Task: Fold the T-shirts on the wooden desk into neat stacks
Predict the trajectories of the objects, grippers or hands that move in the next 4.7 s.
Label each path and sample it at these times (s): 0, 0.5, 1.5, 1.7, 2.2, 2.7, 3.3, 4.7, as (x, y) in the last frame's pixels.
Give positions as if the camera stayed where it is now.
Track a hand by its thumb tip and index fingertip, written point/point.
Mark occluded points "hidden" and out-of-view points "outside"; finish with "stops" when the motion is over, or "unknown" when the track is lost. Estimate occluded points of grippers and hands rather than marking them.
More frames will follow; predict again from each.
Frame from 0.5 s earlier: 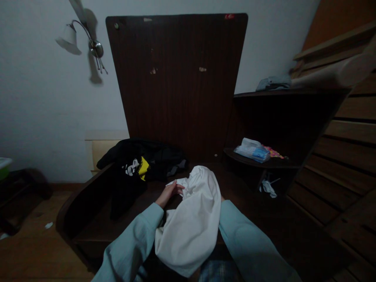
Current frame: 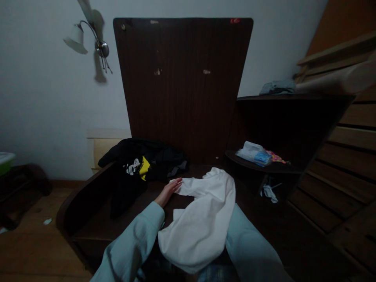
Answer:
white T-shirt: (200, 218) (190, 224) (186, 224) (187, 224) (193, 225) (192, 224) (189, 217) (176, 209)
left hand: (177, 180)/(182, 178) (188, 189)/(188, 183) (170, 179)/(171, 179) (173, 176)/(178, 178) (185, 192)/(186, 189) (173, 180)/(176, 180) (152, 181)/(151, 177) (193, 228)/(194, 234)

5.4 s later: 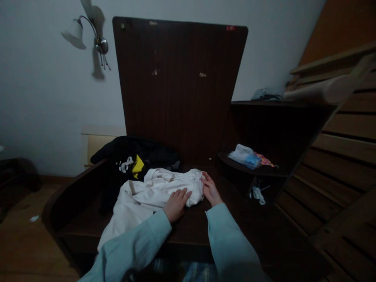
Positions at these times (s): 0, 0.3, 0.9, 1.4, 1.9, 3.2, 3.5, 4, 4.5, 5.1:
white T-shirt: (150, 197) (146, 198) (136, 202) (136, 199) (138, 205) (187, 215) (164, 213) (169, 220) (201, 176) (183, 186)
left hand: (182, 207)/(191, 195) (172, 191)/(178, 187) (170, 195)/(167, 186) (160, 197)/(156, 197) (179, 210)/(171, 201) (182, 190)/(188, 184) (158, 194)/(156, 191) (155, 212)/(156, 205) (156, 149)/(156, 145) (133, 153)/(133, 155)
right hand: (201, 179)/(203, 174) (202, 181)/(200, 176) (190, 186)/(193, 185) (197, 179)/(198, 178) (197, 180)/(198, 180) unknown

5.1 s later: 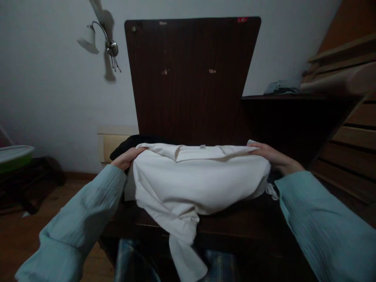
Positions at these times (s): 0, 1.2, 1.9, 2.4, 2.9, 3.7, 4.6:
white T-shirt: (197, 180) (181, 214) (192, 213) (196, 216) (189, 216) (188, 216) (193, 218)
left hand: (149, 150)/(149, 152) (141, 198)/(141, 198) (173, 190)/(176, 188) (176, 192)/(175, 191) (176, 184)/(173, 189) (176, 192)/(178, 179) (179, 182)/(180, 179)
right hand: (245, 154)/(244, 152) (223, 190)/(220, 188) (242, 170)/(240, 179) (239, 178)/(238, 174) (201, 180)/(201, 185) (204, 181)/(202, 177) (214, 188)/(214, 181)

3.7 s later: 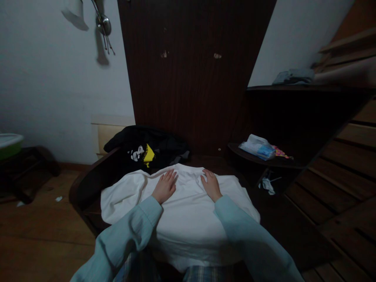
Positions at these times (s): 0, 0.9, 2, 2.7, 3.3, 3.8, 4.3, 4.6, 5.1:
white T-shirt: (185, 210) (190, 213) (196, 207) (195, 209) (188, 210) (181, 211) (182, 209) (185, 210) (189, 211)
left hand: (173, 186)/(175, 173) (177, 177)/(178, 174) (173, 176)/(173, 175) (176, 183)/(171, 173) (174, 178)/(176, 173) (125, 182)/(125, 180) (122, 184)/(114, 186) (150, 170)/(148, 173) (152, 188)/(153, 181)
right hand: (202, 176)/(201, 172) (212, 183)/(212, 176) (222, 158)/(222, 159) (217, 183)/(220, 175) (176, 186)/(176, 175) stops

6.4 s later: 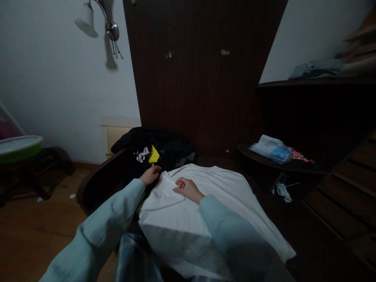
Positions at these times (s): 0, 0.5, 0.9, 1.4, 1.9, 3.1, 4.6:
left hand: (159, 175)/(162, 171) (167, 172)/(167, 175) (162, 171)/(165, 172) (166, 172)/(165, 172) (165, 171)/(165, 170) (165, 167)/(164, 168) (170, 230)/(182, 218)
right hand: (174, 191)/(175, 186) (172, 202)/(175, 196) (178, 200)/(181, 198) (188, 183)/(191, 182) (194, 180)/(194, 178) (190, 186)/(196, 186) (189, 189)/(193, 188)

